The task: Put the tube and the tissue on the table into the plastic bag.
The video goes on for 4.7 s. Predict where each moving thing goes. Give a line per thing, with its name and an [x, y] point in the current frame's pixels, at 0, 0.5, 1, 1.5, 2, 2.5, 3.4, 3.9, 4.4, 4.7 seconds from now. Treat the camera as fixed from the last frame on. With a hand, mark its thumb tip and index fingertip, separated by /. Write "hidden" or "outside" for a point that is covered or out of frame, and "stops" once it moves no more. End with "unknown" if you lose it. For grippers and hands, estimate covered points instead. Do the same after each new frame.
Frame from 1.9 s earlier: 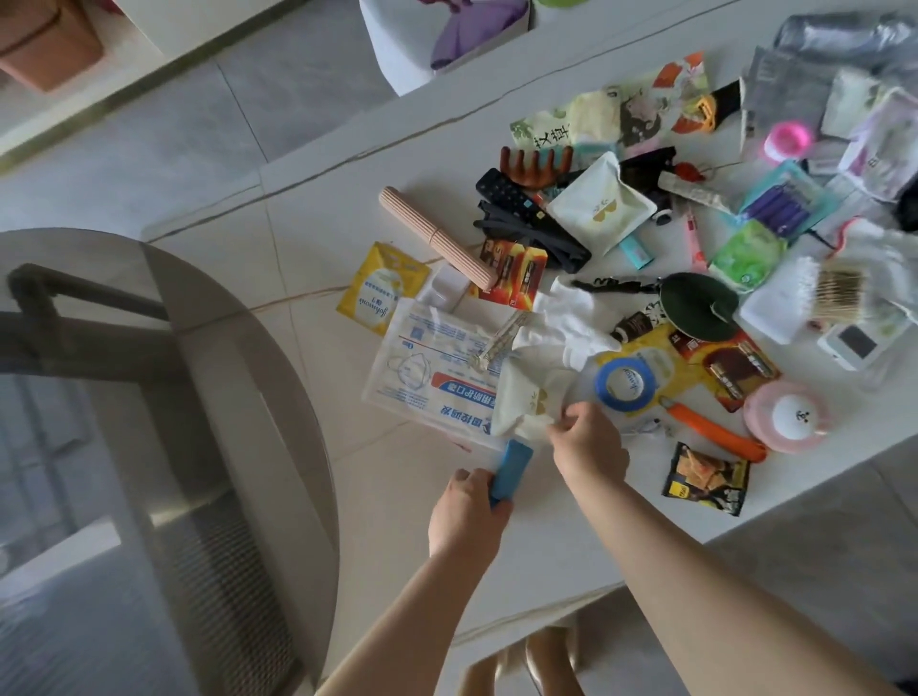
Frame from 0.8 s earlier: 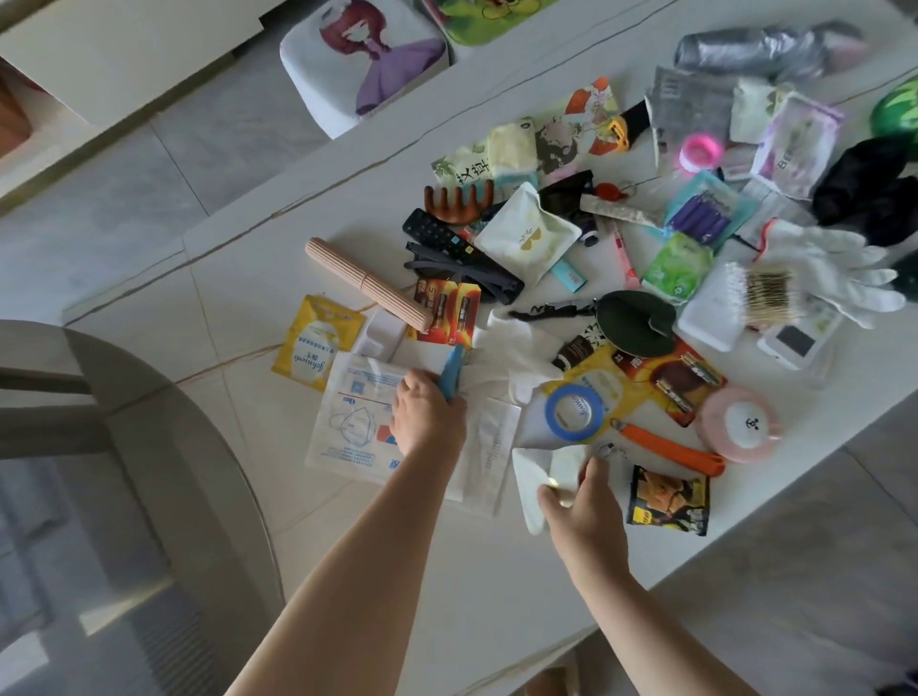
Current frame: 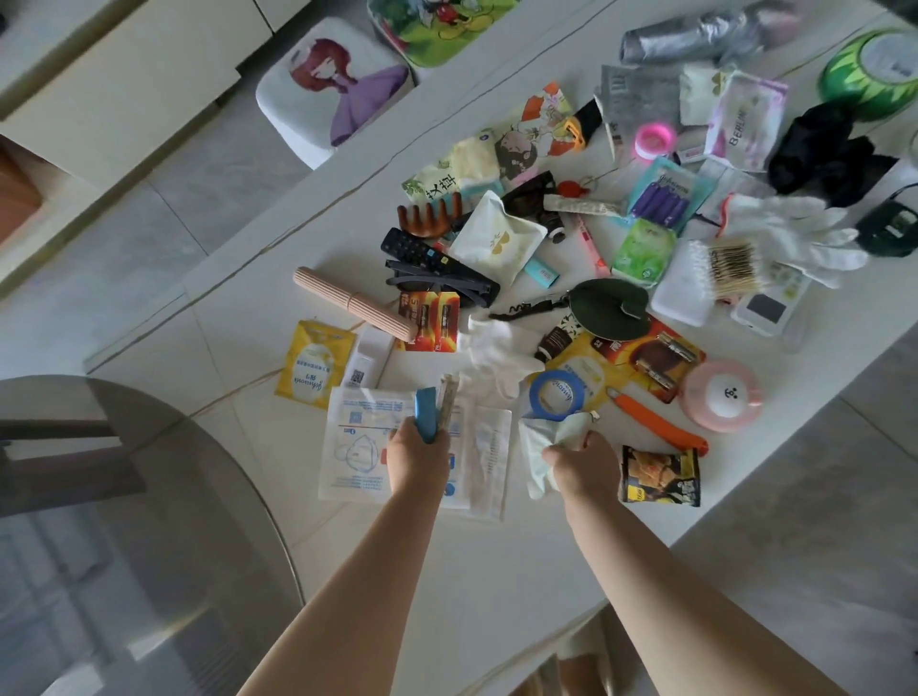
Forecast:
blue tube with dark cap: [426, 413] [486, 412] [890, 296] hidden hidden hidden outside outside stops
slim cream tube: [448, 400] [525, 416] hidden hidden hidden hidden outside hidden hidden hidden
white tissue pouch: [551, 446] [633, 445] outside hidden hidden hidden outside outside stops
left hand: [439, 430]/[433, 429] [537, 455]/[519, 446] unknown
right hand: [547, 444]/[570, 437] [651, 452]/[666, 430] unknown

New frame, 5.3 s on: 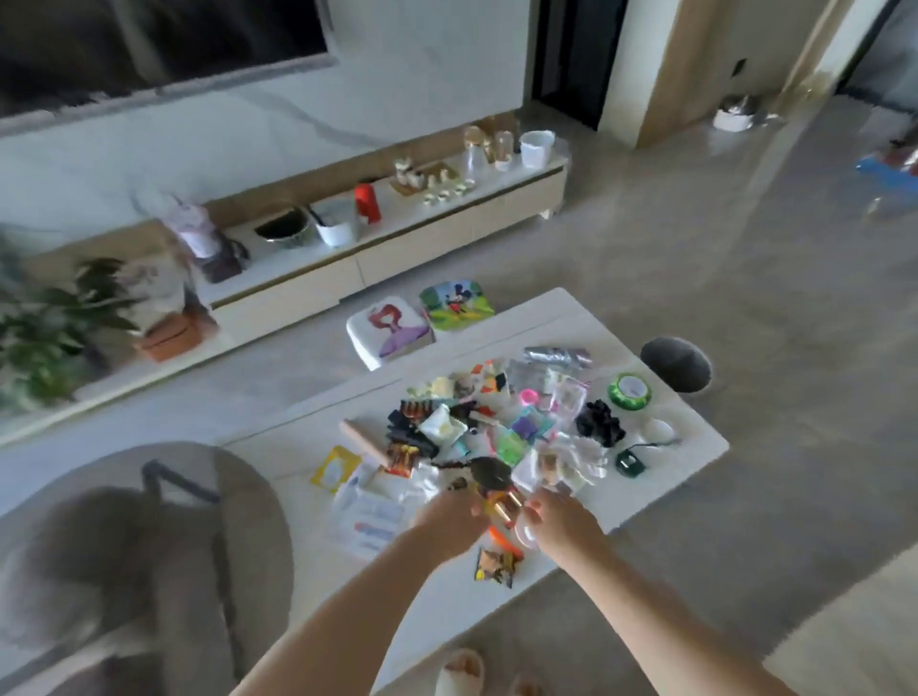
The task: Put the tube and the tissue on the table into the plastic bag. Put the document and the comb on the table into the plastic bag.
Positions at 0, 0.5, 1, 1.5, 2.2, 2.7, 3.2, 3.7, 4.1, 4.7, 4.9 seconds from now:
flat printed mask packets: [373, 522] [373, 522] [373, 522] [362, 528] [354, 532] [339, 530] [341, 519] [423, 499] [564, 508] [902, 622] outside
pink ribbed cylindrical case: [364, 443] [364, 443] [364, 443] [364, 443] [364, 443] [365, 441] [386, 462] [484, 474] [648, 523] outside outside
left hand: [486, 511]/[484, 510] [355, 544]/[362, 544] [357, 541]/[357, 541] [358, 545]/[347, 549] [334, 535]/[329, 532] [322, 538]/[320, 524] [321, 524]/[322, 511] [399, 501]/[406, 488] [545, 504]/[552, 495] [904, 595]/[911, 599] outside
right hand: [526, 499]/[528, 511] [393, 519]/[401, 535] [378, 522]/[383, 523] [374, 518]/[382, 487] [366, 504]/[370, 488] [378, 461]/[385, 448] [392, 490]/[399, 485] [479, 537]/[478, 522] [623, 584]/[629, 569] outside outside

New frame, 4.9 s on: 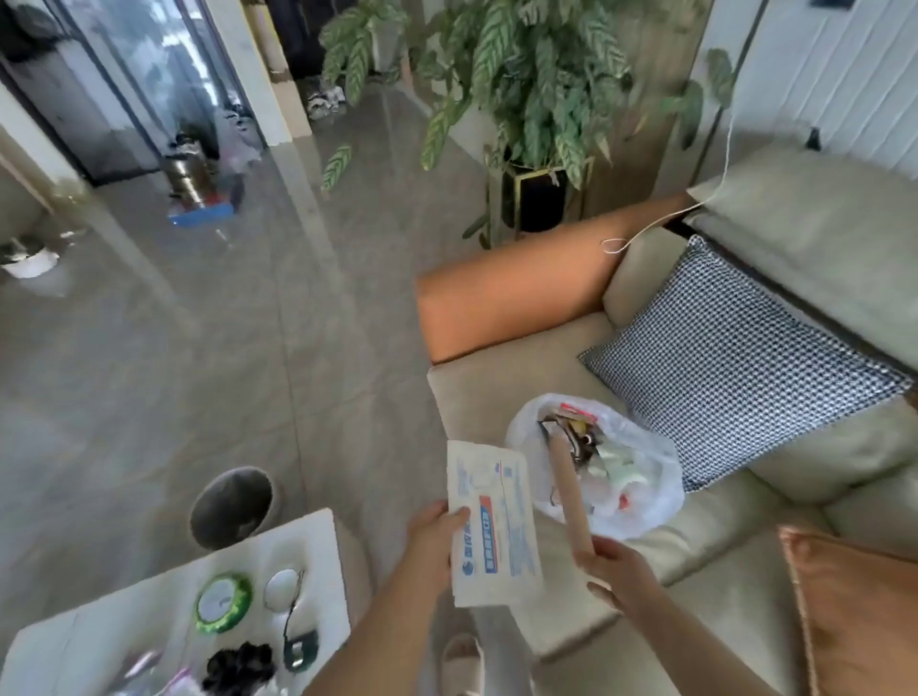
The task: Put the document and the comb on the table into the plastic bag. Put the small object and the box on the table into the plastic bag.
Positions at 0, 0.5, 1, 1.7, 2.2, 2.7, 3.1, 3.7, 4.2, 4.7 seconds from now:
flat printed mask packets: [492, 524] [553, 471] [581, 450] [574, 445] stops
pink ribbed cylindrical case: [569, 495] [607, 471] [624, 458] [624, 453] [624, 453] hidden hidden hidden hidden hidden
left hand: [472, 517]/[474, 510] [530, 453]/[535, 451] [553, 431]/[565, 434] [559, 457]/[563, 460] [460, 576]/[468, 574] outside outside outside outside outside
right hand: [577, 562]/[573, 543] [600, 510]/[593, 504] [625, 471]/[620, 470] [605, 474]/[599, 472] [506, 539]/[502, 542] outside outside outside outside outside

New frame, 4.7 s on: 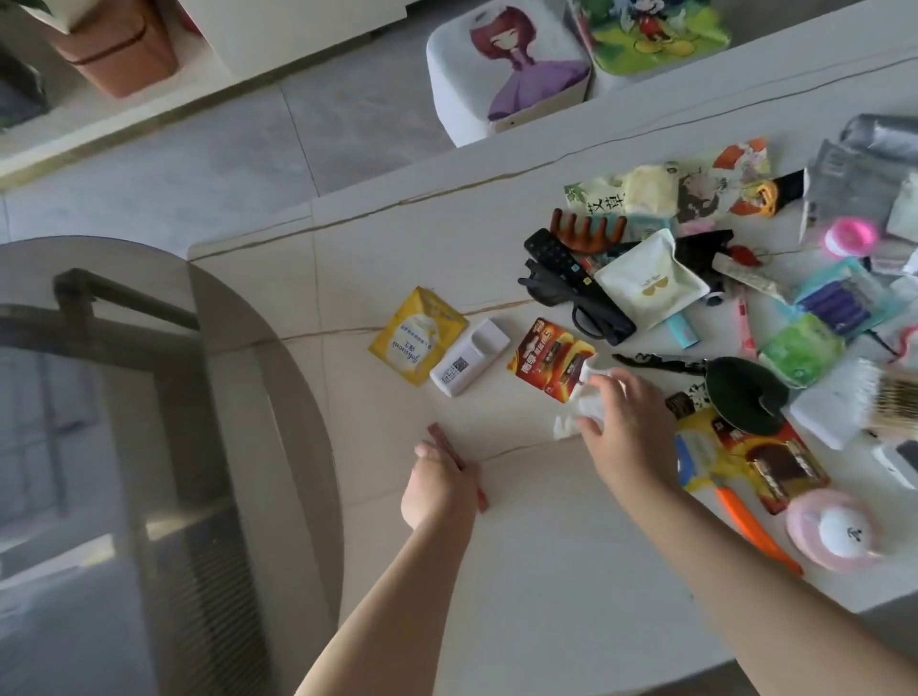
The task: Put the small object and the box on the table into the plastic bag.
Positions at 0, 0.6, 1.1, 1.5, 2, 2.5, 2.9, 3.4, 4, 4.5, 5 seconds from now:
thin reddish stick: [456, 462] [502, 444] [436, 437] [409, 451] [410, 456] [429, 471] [522, 490] outside hidden hidden outside
crumpled white face mask: [585, 403] [539, 447] [463, 452] [434, 460] [430, 471] [461, 512] [621, 674] hidden hidden hidden hidden
red battery pack: [551, 359] [551, 359] [535, 359] [490, 384] [483, 398] [564, 461] [900, 680] hidden hidden hidden hidden
small white box with QR code: [469, 357] [469, 357] [469, 357] [469, 357] [469, 373] [542, 416] [895, 556] hidden hidden hidden hidden
left hand: [459, 467]/[444, 464] [541, 415]/[535, 446] [463, 444]/[459, 451] [430, 455]/[431, 458] [428, 465]/[426, 465] [452, 504]/[449, 500] [609, 675]/[595, 621] unknown
right hand: [580, 424]/[593, 387] [546, 429]/[535, 418] [518, 376]/[562, 329] [492, 402]/[485, 345] [486, 414]/[498, 361] [547, 480]/[556, 445] outside/[910, 651] unknown

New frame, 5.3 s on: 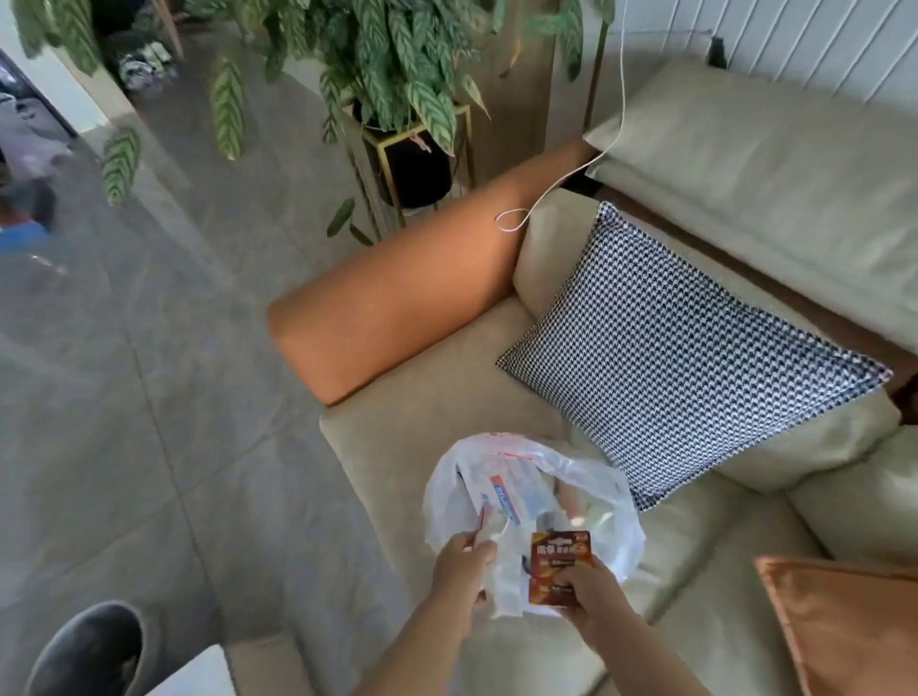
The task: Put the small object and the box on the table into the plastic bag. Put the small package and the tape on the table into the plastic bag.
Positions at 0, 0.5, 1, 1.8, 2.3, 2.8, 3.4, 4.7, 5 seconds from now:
thin reddish stick: [480, 524] [482, 485] [480, 509] [480, 509] hidden hidden hidden hidden hidden
crumpled white face mask: [505, 567] [500, 481] [490, 490] stops
red battery pack: [559, 567] [537, 484] [534, 493] stops
white plastic bag: [534, 519] [534, 519] [534, 519] [527, 521] [531, 496] stops
left hand: [489, 546]/[488, 538] [499, 500]/[492, 480] [454, 517]/[413, 499] [422, 510]/[421, 484] [440, 675]/[419, 641] outside outside outside outside
right hand: [557, 599]/[547, 561] [544, 494]/[540, 469] [585, 546]/[597, 501] [612, 557]/[606, 514] [524, 620]/[514, 581] outside outside outside outside

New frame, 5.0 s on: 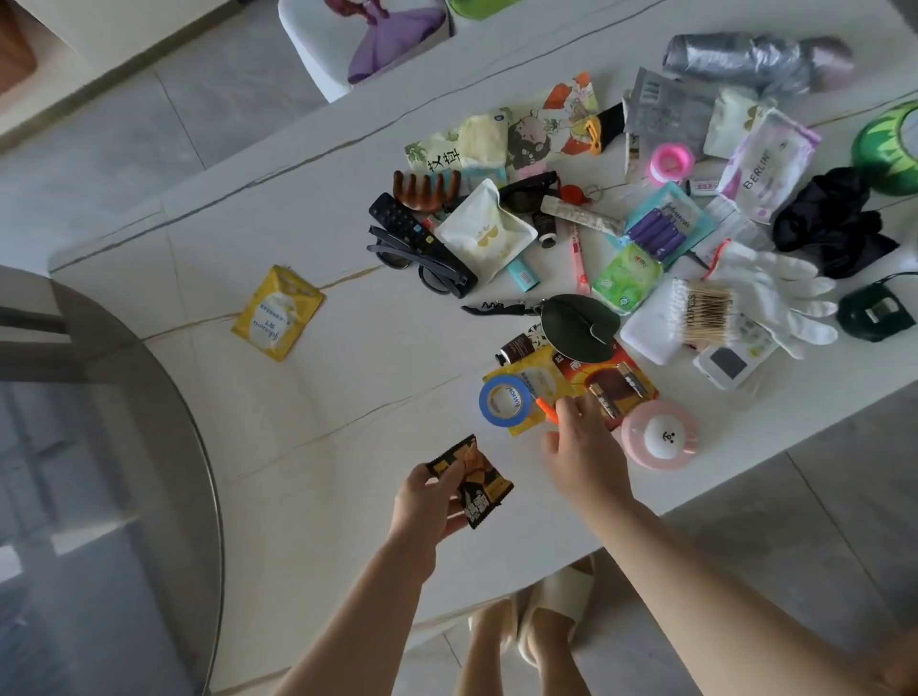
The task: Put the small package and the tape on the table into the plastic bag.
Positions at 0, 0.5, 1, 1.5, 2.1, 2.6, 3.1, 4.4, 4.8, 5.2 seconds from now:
black and yellow snack packet: [472, 481] [458, 470] [527, 349] [512, 386] [710, 422] outside outside outside outside hidden
orange utility knife: [548, 410] [530, 404] [605, 425] [618, 422] [745, 504] outside outside outside outside hidden
blue tape roll: [505, 400] [521, 416] [605, 435] [629, 432] [823, 472] outside outside outside outside hidden
small dark tube with floral end: [521, 347] [521, 347] [521, 340] [520, 333] [799, 366] outside hidden outside outside hidden
left hand: [464, 462]/[461, 469] [454, 452]/[454, 450] [548, 343]/[520, 323] [537, 362]/[503, 364] [796, 411]/[749, 398] outside unknown
right hand: [547, 435]/[557, 419] [500, 419]/[536, 387] [596, 434]/[621, 424] [621, 431]/[648, 416] [893, 450]/[848, 440] outside unknown

